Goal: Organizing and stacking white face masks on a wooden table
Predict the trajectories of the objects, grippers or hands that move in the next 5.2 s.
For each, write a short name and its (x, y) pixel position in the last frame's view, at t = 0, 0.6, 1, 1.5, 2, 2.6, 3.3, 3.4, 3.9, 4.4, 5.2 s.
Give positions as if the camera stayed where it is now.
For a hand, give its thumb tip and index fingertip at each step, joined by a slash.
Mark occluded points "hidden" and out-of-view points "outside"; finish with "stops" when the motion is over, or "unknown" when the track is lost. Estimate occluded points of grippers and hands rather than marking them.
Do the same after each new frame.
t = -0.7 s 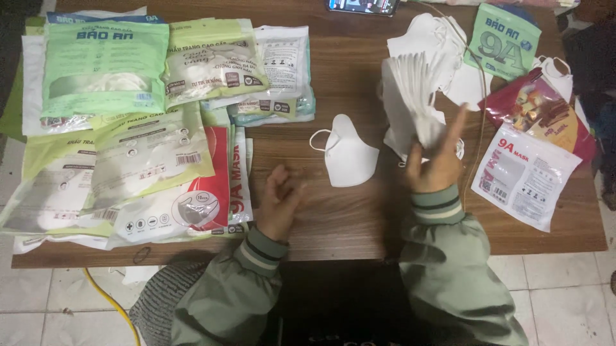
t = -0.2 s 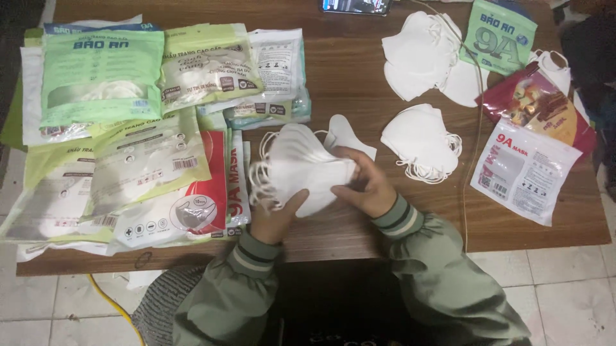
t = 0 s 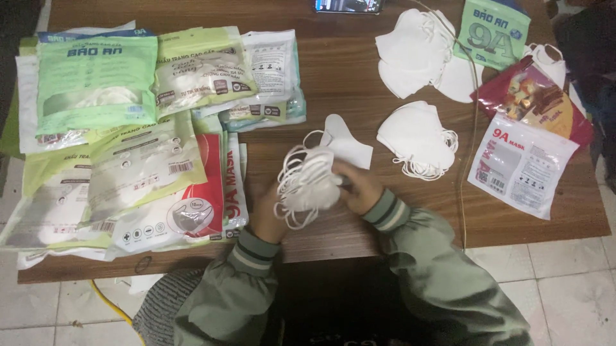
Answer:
stack of white face masks: (310, 183) (298, 171) (294, 172) (298, 172) (294, 173) (294, 175) (253, 162) (263, 164) (307, 177) (361, 141) (414, 128)
single white face mask: (346, 145) (350, 151) (352, 148) (415, 132) (410, 133) stops
white 9A MASK plastic bag: (522, 166) (522, 166) (522, 166) (522, 166) (518, 161) (571, 129) (336, 196) (335, 202) (340, 204) (318, 191) (304, 173)
left hand: (316, 200)/(299, 177) (312, 196)/(296, 188) (305, 197)/(285, 175) (295, 197)/(286, 186) (299, 196)/(292, 181) (299, 195)/(286, 170) (290, 196)/(260, 181) (292, 191)/(265, 174) (329, 202)/(309, 192) (306, 238)/(309, 196) (315, 218)/(318, 201)
right hand: (321, 195)/(320, 162) (348, 179)/(344, 157) (357, 171)/(353, 161) (410, 146)/(413, 130) (521, 188)/(578, 187) (595, 165)/outside (335, 152)/(340, 126) (328, 175)/(324, 149) (328, 183)/(327, 164) (366, 152)/(377, 136) (418, 140)/(426, 113)

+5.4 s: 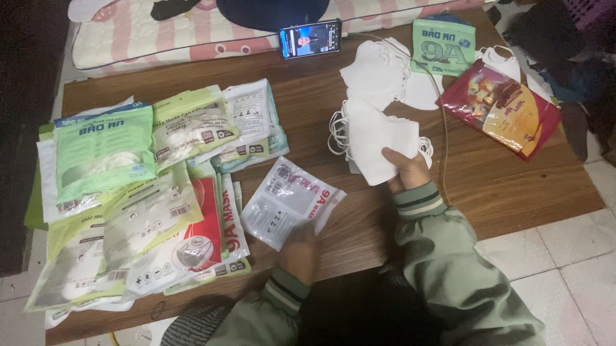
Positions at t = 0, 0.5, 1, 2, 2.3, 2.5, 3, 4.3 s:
stack of white face masks: (378, 139) (319, 223) (311, 221) (319, 221) (323, 218) (318, 225) (288, 234) hidden
white 9A MASK plastic bag: (292, 204) (276, 214) (276, 219) (278, 221) (276, 220) (278, 228) (287, 245) (281, 225)
left hand: (306, 240)/(312, 221) (315, 226)/(309, 227) (305, 221)/(292, 218) (301, 229)/(294, 213) (306, 227)/(298, 206) (318, 233)/(316, 210) (340, 254)/(349, 230) (280, 252)/(253, 236)
right hand: (383, 150)/(388, 128) (333, 218)/(329, 201) (321, 217)/(311, 195) (320, 213)/(324, 192) (316, 213)/(322, 197) (313, 224)/(316, 208) (306, 231)/(308, 235) (308, 211)/(306, 199)

